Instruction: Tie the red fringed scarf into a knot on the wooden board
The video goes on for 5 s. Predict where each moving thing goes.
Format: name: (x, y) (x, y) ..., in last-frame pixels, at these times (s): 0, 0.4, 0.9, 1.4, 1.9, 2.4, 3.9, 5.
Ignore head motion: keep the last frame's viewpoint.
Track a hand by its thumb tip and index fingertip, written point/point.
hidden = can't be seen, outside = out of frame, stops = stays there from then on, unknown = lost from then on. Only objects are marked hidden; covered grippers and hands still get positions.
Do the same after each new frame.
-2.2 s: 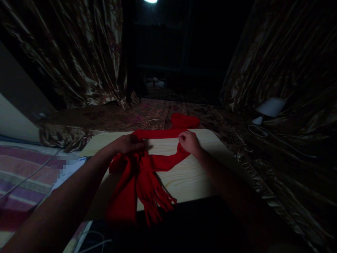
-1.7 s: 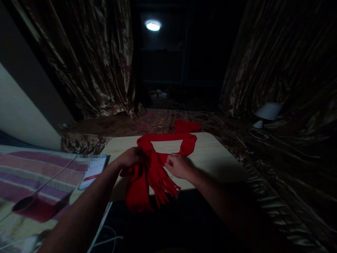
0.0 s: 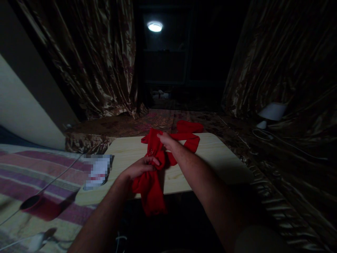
red fringed scarf: (160, 156) (162, 160) (164, 154) (171, 158) (168, 158) (169, 159) stops
left hand: (154, 171)/(158, 166) (146, 169)/(150, 165) (144, 160)/(147, 159) (161, 175)/(159, 171) (161, 170)/(155, 175) (157, 170)/(150, 171) (152, 143)/(151, 139) unknown
right hand: (156, 135)/(155, 136) (161, 140)/(160, 135) (167, 138)/(166, 139) (168, 148)/(167, 146) (173, 159)/(170, 151) (182, 162)/(174, 157) (198, 140)/(200, 136) (199, 138)/(196, 134)

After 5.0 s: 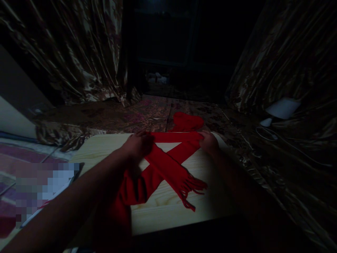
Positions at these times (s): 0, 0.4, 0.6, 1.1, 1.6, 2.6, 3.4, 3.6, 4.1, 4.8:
right hand: (200, 140)/(197, 134) (181, 161)/(175, 158) (180, 165)/(172, 164) (177, 172)/(173, 171) (161, 204)/(158, 189) (183, 157)/(188, 152) (189, 150)/(189, 148) (190, 146)/(189, 146) (187, 143)/(190, 142) (188, 149)/(187, 148)

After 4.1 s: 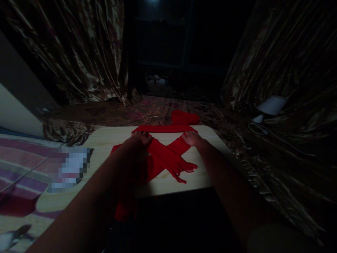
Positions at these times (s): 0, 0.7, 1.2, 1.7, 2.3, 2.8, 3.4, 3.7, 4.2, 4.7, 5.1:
red fringed scarf: (164, 155) (167, 152) (165, 151) (166, 154) (160, 154) (159, 154) (153, 157) (147, 156) (159, 151) (174, 148) (177, 149)
left hand: (153, 136)/(146, 133) (160, 148)/(155, 147) (157, 160)/(154, 160) (160, 154)/(160, 144) (152, 153)/(151, 143) (127, 160)/(115, 155) (99, 145)/(102, 144) (124, 145)/(125, 144) (139, 138)/(145, 143) (157, 154)/(160, 156) (158, 151)/(156, 155)
right hand: (182, 135)/(185, 134) (184, 138)/(183, 139) (185, 142)/(186, 140) (173, 145)/(172, 139) (165, 157)/(166, 146) (165, 157)/(166, 146) (165, 157)/(166, 146) (151, 159)/(152, 158) (173, 125)/(172, 127) (236, 92)/(226, 95) (230, 126)/(228, 123)

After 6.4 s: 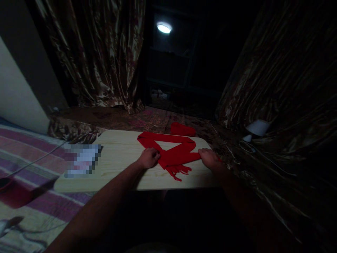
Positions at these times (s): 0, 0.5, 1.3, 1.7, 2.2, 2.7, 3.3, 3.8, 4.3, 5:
left hand: (159, 155)/(157, 157) (160, 154)/(158, 156) (159, 147)/(159, 151) (157, 147)/(157, 150) (157, 146)/(155, 150) (168, 161)/(166, 148) (172, 163)/(168, 151) (167, 160)/(168, 157) (164, 162)/(165, 158) (164, 160)/(164, 155)
right hand: (203, 153)/(200, 152) (189, 161)/(190, 161) (175, 157)/(172, 155) (182, 157)/(177, 155) (180, 167)/(175, 166) (181, 164)/(177, 156) (188, 152)/(185, 149) (189, 152)/(186, 151) (193, 154)/(188, 153) (173, 160)/(171, 159)

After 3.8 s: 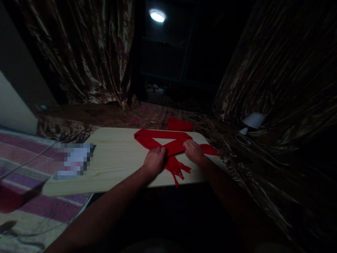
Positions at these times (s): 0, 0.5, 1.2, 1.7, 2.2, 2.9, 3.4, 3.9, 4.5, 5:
left hand: (164, 157)/(165, 154) (161, 159)/(161, 155) (161, 157)/(160, 152) (156, 152)/(156, 147) (156, 155)/(153, 153) (152, 153)/(154, 150) (158, 155)/(161, 147) (161, 160)/(160, 152) (162, 161)/(161, 155) (148, 136)/(147, 133)
right hand: (187, 148)/(183, 148) (190, 150)/(185, 149) (170, 156)/(168, 156) (171, 165)/(168, 164) (165, 166)/(157, 161) (163, 165)/(157, 159) (164, 157)/(164, 152) (188, 152)/(189, 147) (191, 155)/(186, 154) (190, 139)/(189, 136)

